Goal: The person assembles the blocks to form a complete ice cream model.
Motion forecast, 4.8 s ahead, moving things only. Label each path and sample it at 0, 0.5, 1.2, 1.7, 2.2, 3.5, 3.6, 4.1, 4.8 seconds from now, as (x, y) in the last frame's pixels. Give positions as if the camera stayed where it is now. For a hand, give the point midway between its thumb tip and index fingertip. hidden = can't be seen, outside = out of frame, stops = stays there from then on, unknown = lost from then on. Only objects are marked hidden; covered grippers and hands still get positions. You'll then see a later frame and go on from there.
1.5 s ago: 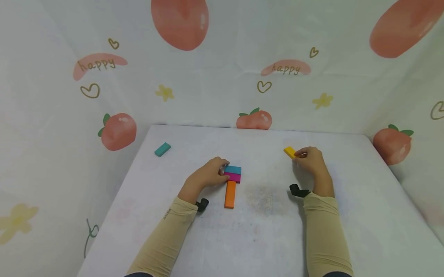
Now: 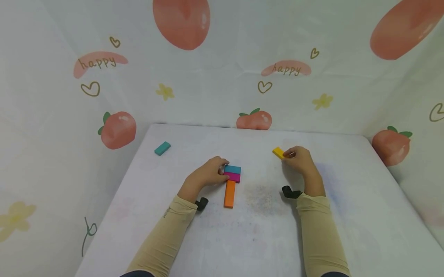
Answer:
yellow block: (279, 153) (271, 154) (261, 156) (249, 158) (241, 160) (233, 163) stops
left hand: (227, 172) (227, 172) (227, 172) (228, 170) (231, 169) (229, 167) (229, 167) (228, 167) (185, 144)
right hand: (283, 158) (275, 159) (265, 160) (253, 162) (244, 165) (235, 168) (235, 168) (235, 174) (234, 176)

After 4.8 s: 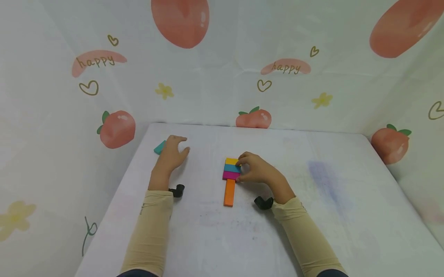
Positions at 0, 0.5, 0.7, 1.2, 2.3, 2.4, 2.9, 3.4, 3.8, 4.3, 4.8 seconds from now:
teal green block: (160, 147) (163, 146) (162, 147) (162, 147) (180, 148) (184, 147) (202, 147) (217, 150) (227, 153) (233, 154) (235, 155)
left hand: (184, 143) (156, 148) (156, 149) (152, 151) (171, 150) (175, 149) (194, 149) (209, 151) (219, 154) (225, 155) (227, 156)

